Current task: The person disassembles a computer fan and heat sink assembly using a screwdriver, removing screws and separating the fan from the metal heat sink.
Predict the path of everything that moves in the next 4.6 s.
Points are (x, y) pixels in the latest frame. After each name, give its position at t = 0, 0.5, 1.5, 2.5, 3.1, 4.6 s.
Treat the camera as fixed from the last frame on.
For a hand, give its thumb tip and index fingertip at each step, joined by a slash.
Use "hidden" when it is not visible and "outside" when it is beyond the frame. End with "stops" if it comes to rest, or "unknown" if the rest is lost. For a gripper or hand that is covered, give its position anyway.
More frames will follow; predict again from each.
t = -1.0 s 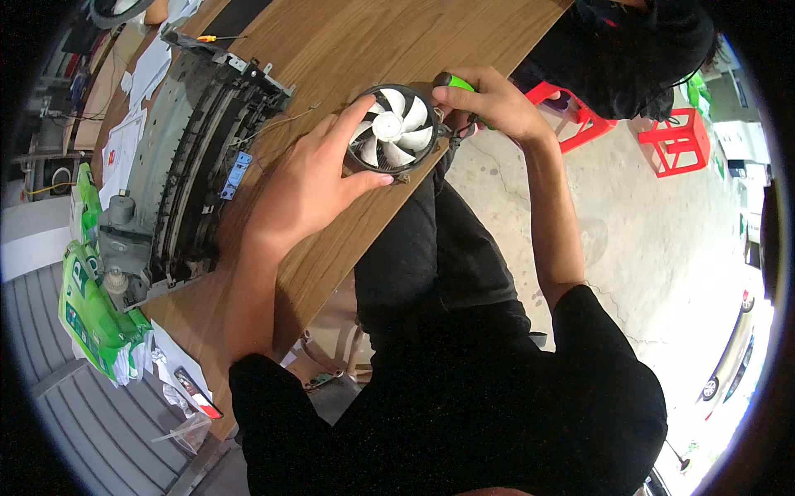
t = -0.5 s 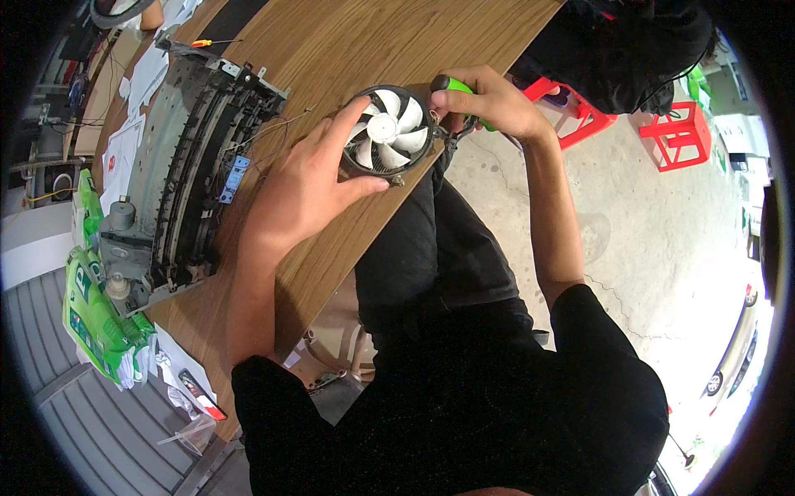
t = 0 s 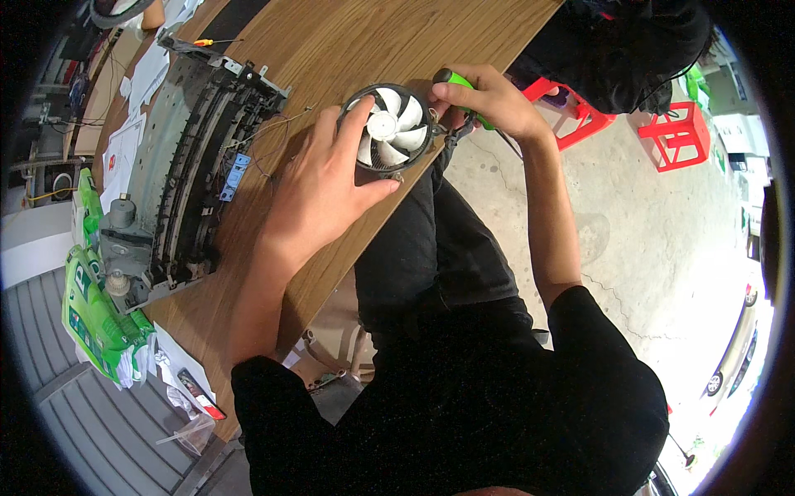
black heat sink fan with white blades: (383, 126) (383, 131) (368, 119) stops
green and black screwdriver: (461, 86) (457, 85) (480, 147) (457, 160) (461, 158) (465, 150)
left hand: (387, 180)/(368, 100) (381, 184)/(366, 105) (361, 181)/(352, 81) (362, 178)/(357, 82) (362, 180)/(358, 83) (371, 175)/(353, 81)
right hand: (431, 89)/(441, 108) (428, 89)/(440, 108) (447, 145)/(454, 131) (423, 162)/(428, 150) (424, 159)/(427, 149) (427, 152)/(435, 122)

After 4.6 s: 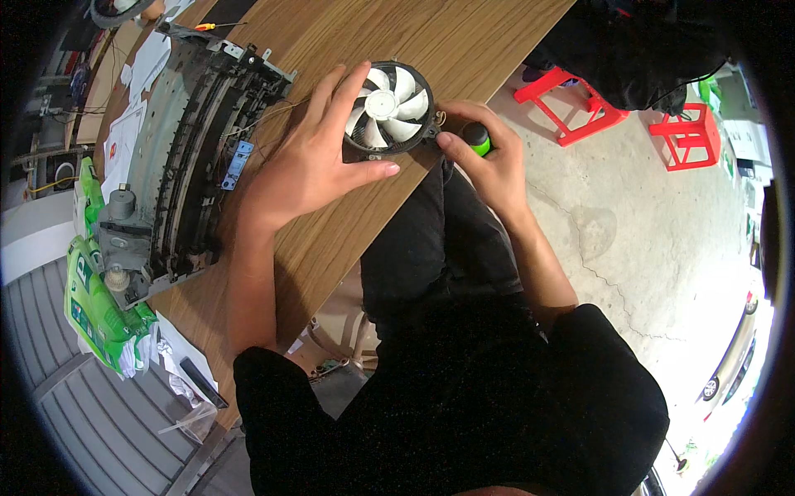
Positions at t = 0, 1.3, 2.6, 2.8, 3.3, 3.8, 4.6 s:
left hand: (380, 164)/(362, 66) (384, 163)/(367, 67) (387, 170)/(348, 74) (391, 178)/(347, 78) (394, 171)/(347, 80) stops
right hand: (439, 141)/(447, 111) (431, 146)/(442, 121) (434, 159)/(448, 132) (432, 158)/(445, 130) stops

